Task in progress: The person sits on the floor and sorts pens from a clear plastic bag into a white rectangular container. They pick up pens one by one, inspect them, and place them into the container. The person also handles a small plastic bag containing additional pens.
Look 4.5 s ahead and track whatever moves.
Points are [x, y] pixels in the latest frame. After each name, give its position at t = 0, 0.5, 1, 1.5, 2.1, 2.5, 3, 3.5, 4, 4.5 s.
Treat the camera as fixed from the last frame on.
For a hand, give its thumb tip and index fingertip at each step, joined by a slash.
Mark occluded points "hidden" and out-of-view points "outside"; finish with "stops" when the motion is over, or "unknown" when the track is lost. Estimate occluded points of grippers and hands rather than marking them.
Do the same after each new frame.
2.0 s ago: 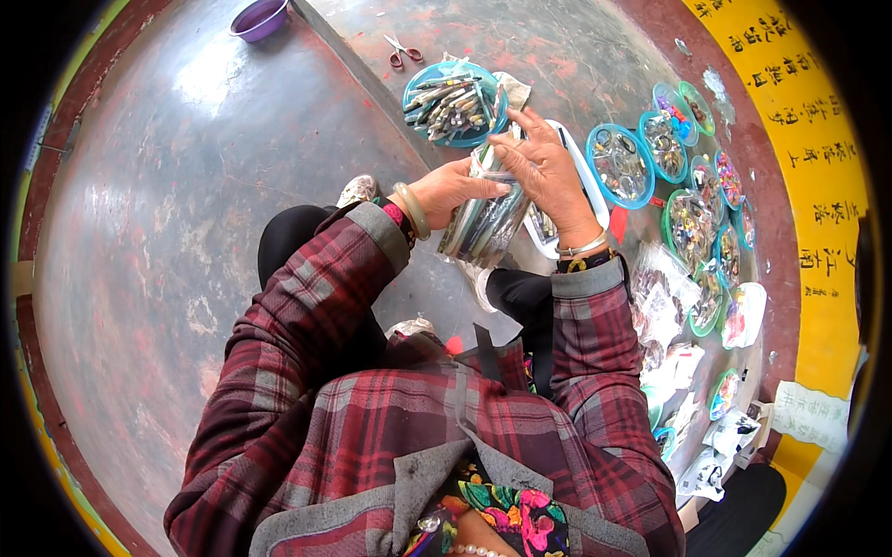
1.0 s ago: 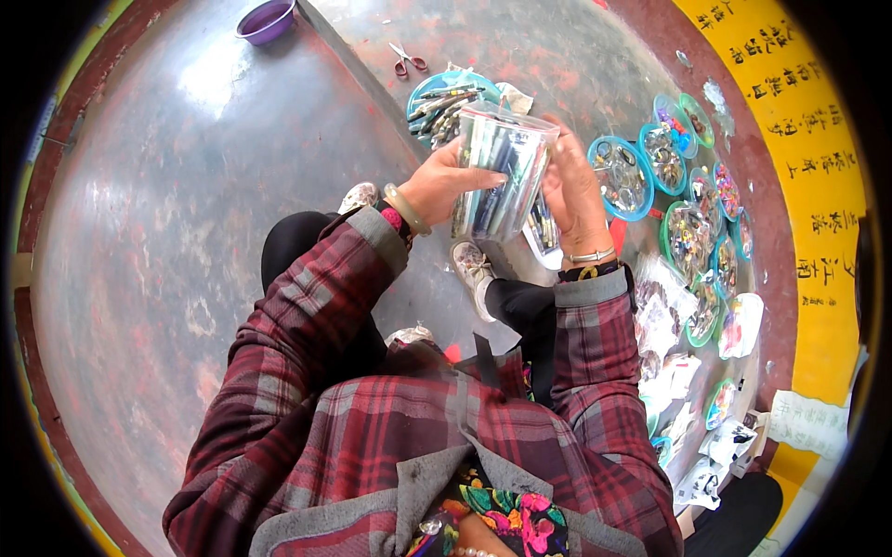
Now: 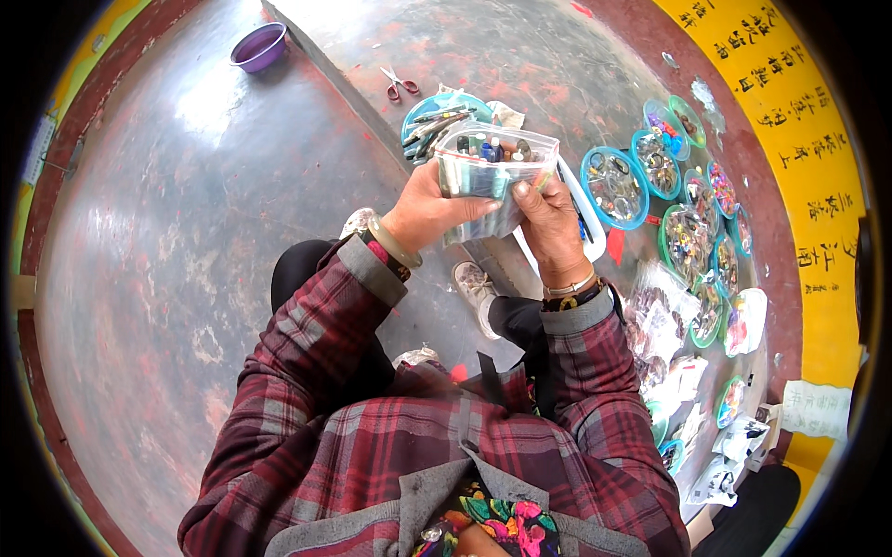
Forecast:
clear zip bag of pens: [492, 181] [476, 180] [453, 157] [453, 158] [470, 174] [485, 194] [486, 201] [485, 201] [477, 195] [457, 175]
black patterned pen: hidden hidden hidden hidden [584, 129] [611, 156] [590, 158] [523, 193] hidden hidden
left hand: [494, 207]/[497, 160] [483, 193]/[487, 156] [462, 167]/[465, 138] [461, 169]/[463, 143] [473, 190]/[481, 159] [486, 211]/[494, 184] [491, 217]/[498, 189] [490, 207]/[502, 178] [486, 193]/[496, 162] [466, 174]/[475, 148]
right hand: [519, 186]/[505, 154] [577, 153]/[571, 123] [536, 206]/[537, 203] [527, 209]/[529, 212] [621, 145]/[621, 143] [672, 142]/[675, 125] [632, 135]/[636, 118] [542, 149]/[546, 133] [524, 151]/[517, 152] [563, 134]/[554, 132]

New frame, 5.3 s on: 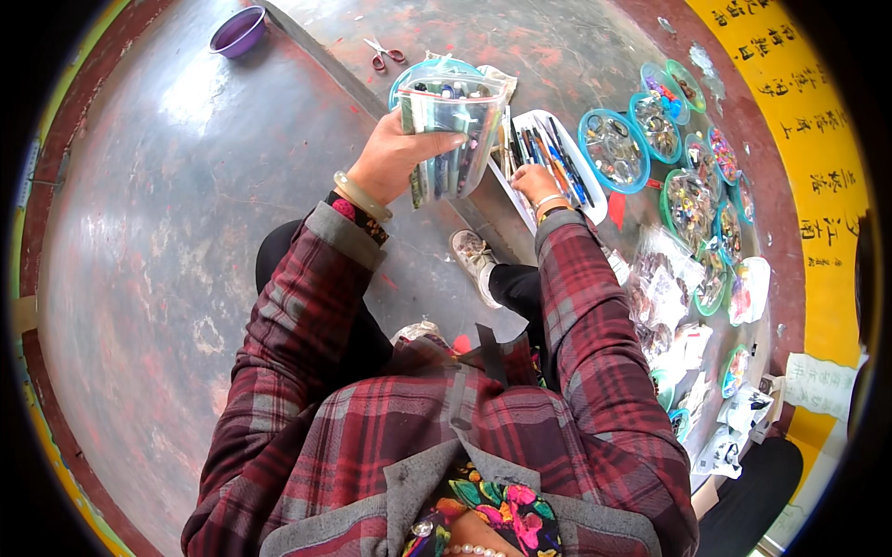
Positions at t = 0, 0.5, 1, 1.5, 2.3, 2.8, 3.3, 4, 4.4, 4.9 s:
clear zip bag of pens: [450, 139] [458, 141] [455, 145] [450, 139] [482, 187] [484, 191] [483, 186] [477, 172] [434, 127] [435, 126]
white pen with pale pink cap: hidden [589, 121] [493, 131] [451, 180] [583, 110] [557, 120] [507, 147] hidden hidden hidden
left hand: [458, 138]/[465, 109] [468, 144]/[476, 117] [462, 134]/[468, 112] [457, 127]/[460, 105] [490, 191]/[497, 167] [494, 191]/[502, 168] [492, 169]/[500, 158] [482, 161]/[494, 142] [440, 116]/[442, 94] [442, 117]/[444, 93]
right hand: [515, 183]/[513, 178] [623, 109]/[616, 101] [541, 115]/[542, 107] [491, 175]/[484, 163] [581, 107]/[630, 75] [569, 105]/[594, 75] [514, 123]/[521, 97] [539, 107]/[520, 104] [560, 138]/[557, 134] [510, 169]/[515, 171]

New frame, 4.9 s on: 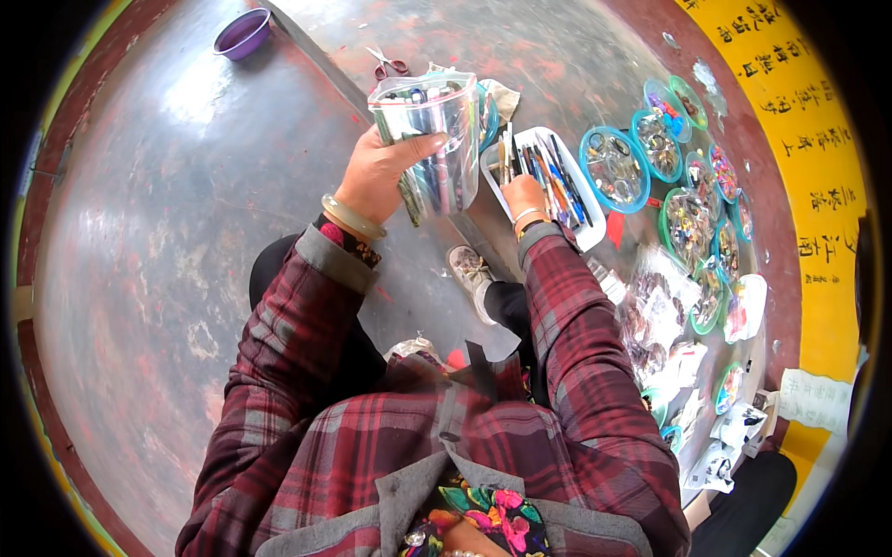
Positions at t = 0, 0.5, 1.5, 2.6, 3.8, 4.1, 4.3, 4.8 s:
clear zip bag of pens: [431, 148] [449, 150] [482, 213] [479, 216] [460, 170] [469, 174] [470, 176] [480, 175]
white patterned pen: hidden [525, 162] [562, 133] [493, 178] hidden hidden hidden hidden
left hand: [438, 139]/[441, 113] [451, 147]/[454, 120] [493, 215]/[502, 192] [494, 207]/[503, 190] [470, 164]/[475, 140] [478, 170]/[480, 145] [482, 172]/[485, 148] [486, 170]/[492, 144]
right hand: [507, 185]/[512, 187] [523, 170]/[526, 177] [607, 113]/[611, 96] [504, 143]/[512, 127] [603, 170]/[601, 166] [582, 215]/[585, 215] [574, 219]/[580, 219] [554, 215]/[562, 213]

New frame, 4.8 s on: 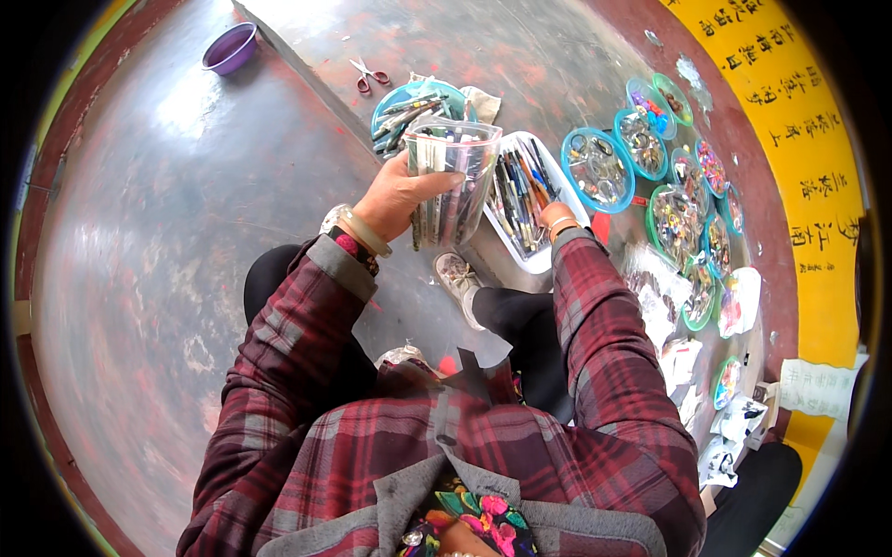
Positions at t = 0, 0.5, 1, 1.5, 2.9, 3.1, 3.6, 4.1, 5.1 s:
clear zip bag of pens: [452, 184] [450, 186] [428, 180] [449, 209] [452, 234] [452, 233] [454, 233] [452, 233] [451, 225]
black pen with white clip: [538, 195] [590, 170] [583, 93] [579, 163] [541, 167] [541, 167] [542, 171] [528, 171] [479, 192]
left hand: [457, 178]/[463, 152] [446, 209]/[457, 169] [423, 181]/[438, 145] [449, 219]/[464, 186] [469, 236]/[476, 209] [467, 235]/[474, 209] [466, 232]/[474, 206] [467, 228]/[475, 204] [457, 191]/[470, 190]
right hand: [538, 218]/[546, 217] [596, 185]/[596, 189] [644, 132]/[646, 114] [644, 148]/[638, 123] [600, 134]/[586, 117] [599, 135]/[585, 118] [592, 132]/[579, 120] [565, 134]/[560, 121] [503, 150]/[508, 138]

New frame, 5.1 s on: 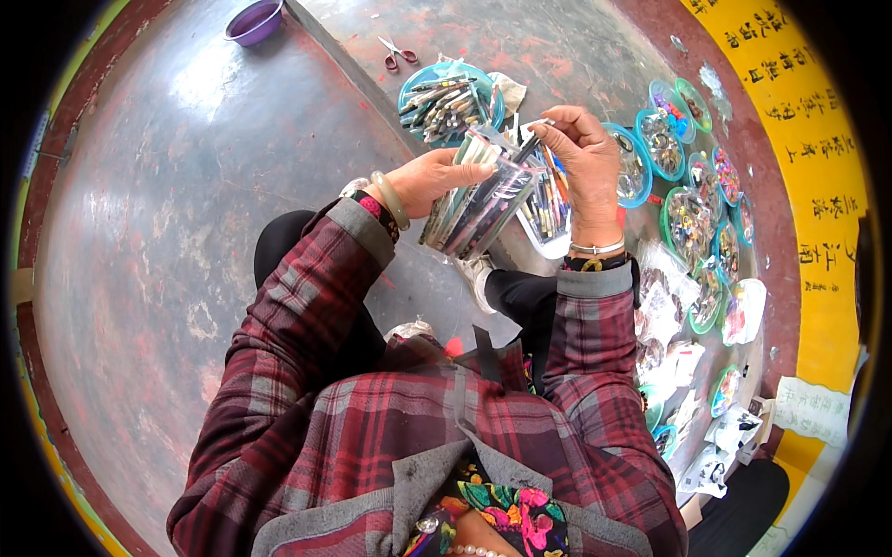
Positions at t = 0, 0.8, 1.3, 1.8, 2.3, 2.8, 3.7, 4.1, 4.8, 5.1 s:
clear zip bag of pens: [479, 198] [470, 155] [459, 134] [447, 131] [436, 121] [440, 127] [443, 129] [456, 149] [479, 163] [490, 172]
pink and cream pen: hidden hidden hidden hidden hidden hidden hidden [588, 174] [627, 109] [623, 121]
left hand: [489, 164]/[500, 166] [449, 121]/[476, 117] [435, 119]/[457, 90] [448, 134]/[458, 95] [429, 124]/[437, 80] [437, 129]/[447, 91] [442, 127]/[451, 94] [455, 138]/[468, 109] [480, 176]/[494, 133] [492, 190]/[505, 157]
right hand: [538, 128]/[544, 118] [521, 136]/[526, 89] [464, 180]/[461, 151] [479, 167]/[468, 149] [561, 179]/[560, 175] [548, 188]/[551, 187] [543, 208]/[546, 210] [581, 161]/[578, 149] [639, 106]/[633, 88] [641, 113]/[675, 85]

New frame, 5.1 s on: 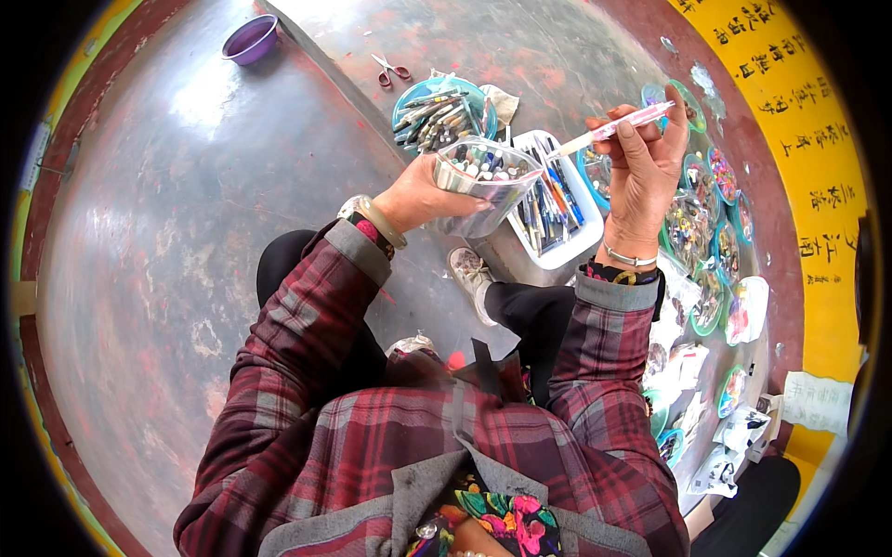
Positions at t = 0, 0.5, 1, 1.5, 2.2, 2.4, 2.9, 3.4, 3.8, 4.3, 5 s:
clear zip bag of pens: [481, 188] [479, 200] [475, 216] [466, 220] [473, 223] [472, 217] [465, 192] [454, 168] [442, 163] [435, 143] [435, 149]
pink and cream pen: [609, 130] [569, 143] [557, 156] [540, 170] [539, 172] [524, 170] [482, 189] [467, 155] hidden hidden hidden
left hand: [483, 206]/[495, 172] [486, 215]/[499, 185] [481, 217]/[498, 195] [477, 222]/[496, 195] [478, 217]/[498, 198] [478, 207]/[495, 188] [470, 172]/[481, 155] [456, 156]/[462, 131] [448, 154]/[453, 130] [435, 139]/[438, 109] [436, 147]/[441, 123]
right hand: [627, 120]/[660, 89] [589, 121]/[598, 80] [574, 133]/[577, 95] [553, 146]/[563, 121] [558, 143]/[553, 118] [536, 142]/[539, 121] [495, 151]/[488, 140] [470, 174]/[474, 143] [518, 148]/[511, 128] [533, 208]/[540, 207] [534, 196]/[534, 194]

